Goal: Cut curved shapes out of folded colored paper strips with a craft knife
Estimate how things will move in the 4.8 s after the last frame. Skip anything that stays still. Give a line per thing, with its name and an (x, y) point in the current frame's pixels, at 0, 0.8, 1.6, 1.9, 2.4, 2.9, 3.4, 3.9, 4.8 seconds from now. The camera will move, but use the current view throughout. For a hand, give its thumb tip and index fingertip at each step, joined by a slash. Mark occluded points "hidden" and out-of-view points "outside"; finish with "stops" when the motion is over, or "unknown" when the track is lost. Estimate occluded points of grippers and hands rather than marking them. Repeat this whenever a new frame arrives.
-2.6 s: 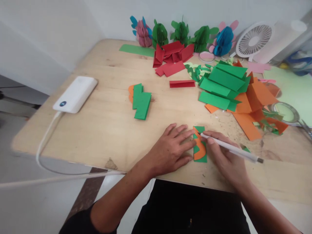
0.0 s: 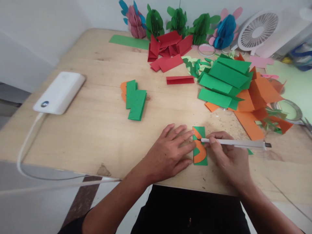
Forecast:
white pen-shaped tool: (235, 142) (233, 144) (224, 187) (225, 187) (226, 188) (238, 185) (231, 174) (230, 173) (234, 174)
left hand: (192, 160)/(196, 147) (192, 160)/(196, 147) (193, 166)/(197, 151) (190, 179)/(196, 165) (188, 178)/(196, 164) (188, 175)/(196, 164) stops
right hand: (211, 137)/(207, 141) (208, 137)/(205, 136) (210, 166)/(203, 157) (210, 167)/(202, 157) (210, 165)/(202, 156) (211, 165)/(204, 156) (205, 160)/(198, 152) (205, 159)/(198, 153) (207, 159)/(201, 153)

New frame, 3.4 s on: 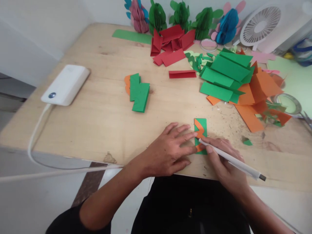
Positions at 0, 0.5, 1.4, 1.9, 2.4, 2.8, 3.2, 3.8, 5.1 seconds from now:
white pen-shaped tool: (231, 159) (230, 158) (233, 159) (236, 162) (238, 165) (239, 167) (238, 169) (239, 171) (236, 169)
right hand: (206, 147)/(200, 141) (206, 147)/(200, 141) (208, 147)/(202, 141) (211, 148)/(205, 143) (212, 150)/(205, 146) (212, 152)/(206, 147) (212, 153)/(206, 148) (212, 155)/(206, 149) (209, 154)/(202, 150)

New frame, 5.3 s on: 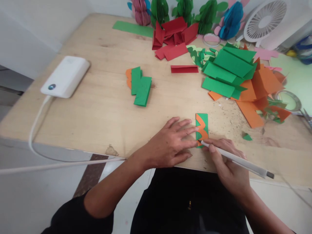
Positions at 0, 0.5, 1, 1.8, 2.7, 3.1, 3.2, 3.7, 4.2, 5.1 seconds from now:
white pen-shaped tool: (236, 159) (237, 156) (236, 156) (226, 157) (226, 156) (227, 155) (227, 155) (229, 156) (244, 160) (257, 167)
orange curved paper template: (202, 131) (202, 131) (202, 131) (202, 131) (203, 132) (204, 132) (203, 131) (204, 133) (213, 141) (224, 133)
folded green paper strip: (202, 131) (202, 131) (202, 131) (202, 131) (202, 131) (202, 131) (202, 131) (202, 131) (212, 139) (199, 132)
left hand: (191, 155)/(197, 146) (191, 155)/(196, 146) (191, 154)/(196, 146) (191, 155)/(198, 146) (199, 132)/(198, 132) (198, 125)/(200, 116) (198, 125)/(201, 117) (197, 124)/(196, 121) (204, 136)/(202, 138) (198, 120)/(200, 118)
right hand: (209, 146)/(203, 143) (210, 145)/(203, 143) (210, 145)/(203, 144) (213, 144)/(208, 135) (217, 146)/(212, 135) (219, 146)/(215, 135) (220, 146)/(216, 134) (220, 146)/(215, 135) (230, 148)/(232, 134) (243, 146)/(239, 139)

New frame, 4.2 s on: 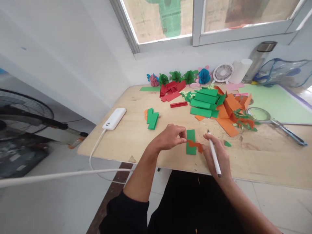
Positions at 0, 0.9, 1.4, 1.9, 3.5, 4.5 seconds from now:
white pen-shaped tool: (214, 154) (229, 160) (229, 161) (228, 163) (226, 163) (218, 156)
orange curved paper template: (196, 146) (205, 140) (205, 140) (205, 141) (204, 142) (198, 139)
folded green paper strip: (191, 142) (191, 143) (189, 140) (157, 118) (157, 109) (157, 109)
folded green paper strip: (201, 112) (201, 112) (201, 112) (201, 112) (202, 114) (185, 150)
left hand: (186, 141)/(185, 142) (188, 135)/(190, 133) (180, 131)/(182, 131) (154, 112)/(160, 108) (195, 107)/(191, 105) (177, 138)/(183, 137)
right hand: (203, 146)/(204, 137) (213, 144)/(214, 142) (213, 145)/(214, 142) (212, 147)/(213, 144) (212, 145)/(211, 144) (204, 143)/(205, 140)

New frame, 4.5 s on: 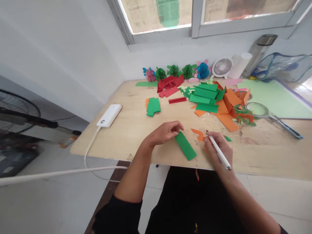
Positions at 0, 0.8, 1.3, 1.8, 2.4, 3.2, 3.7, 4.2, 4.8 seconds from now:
white pen-shaped tool: (219, 151) (218, 150) (209, 148) (202, 153) (197, 150) (196, 155) stops
orange curved paper template: (198, 135) (197, 134) (191, 138) (188, 141) (185, 138) stops
folded green paper strip: (186, 146) (189, 141) (187, 139) stops
left hand: (178, 134)/(183, 133) (184, 136)/(188, 131) (188, 152)/(190, 145) (187, 151)/(188, 145) (185, 150)/(189, 142) (185, 145)/(187, 142) (182, 139)/(184, 137) stops
right hand: (205, 139)/(206, 135) (203, 137)/(205, 134) (195, 137)/(196, 134) (193, 142)/(192, 140) (190, 140)/(190, 139) (192, 147)/(186, 140) stops

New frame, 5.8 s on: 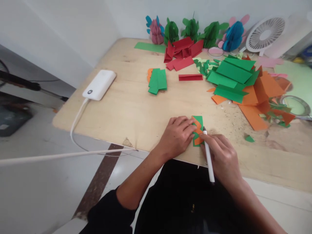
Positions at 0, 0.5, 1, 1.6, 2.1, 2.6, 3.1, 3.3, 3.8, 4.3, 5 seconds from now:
white pen-shaped tool: (209, 156) (207, 156) (214, 152) (212, 152) (210, 154) (207, 155) stops
right hand: (206, 145)/(197, 136) (205, 145)/(197, 137) (207, 141)/(205, 133) (206, 140)/(205, 133) (205, 141)/(203, 134) (206, 143)/(199, 136) stops

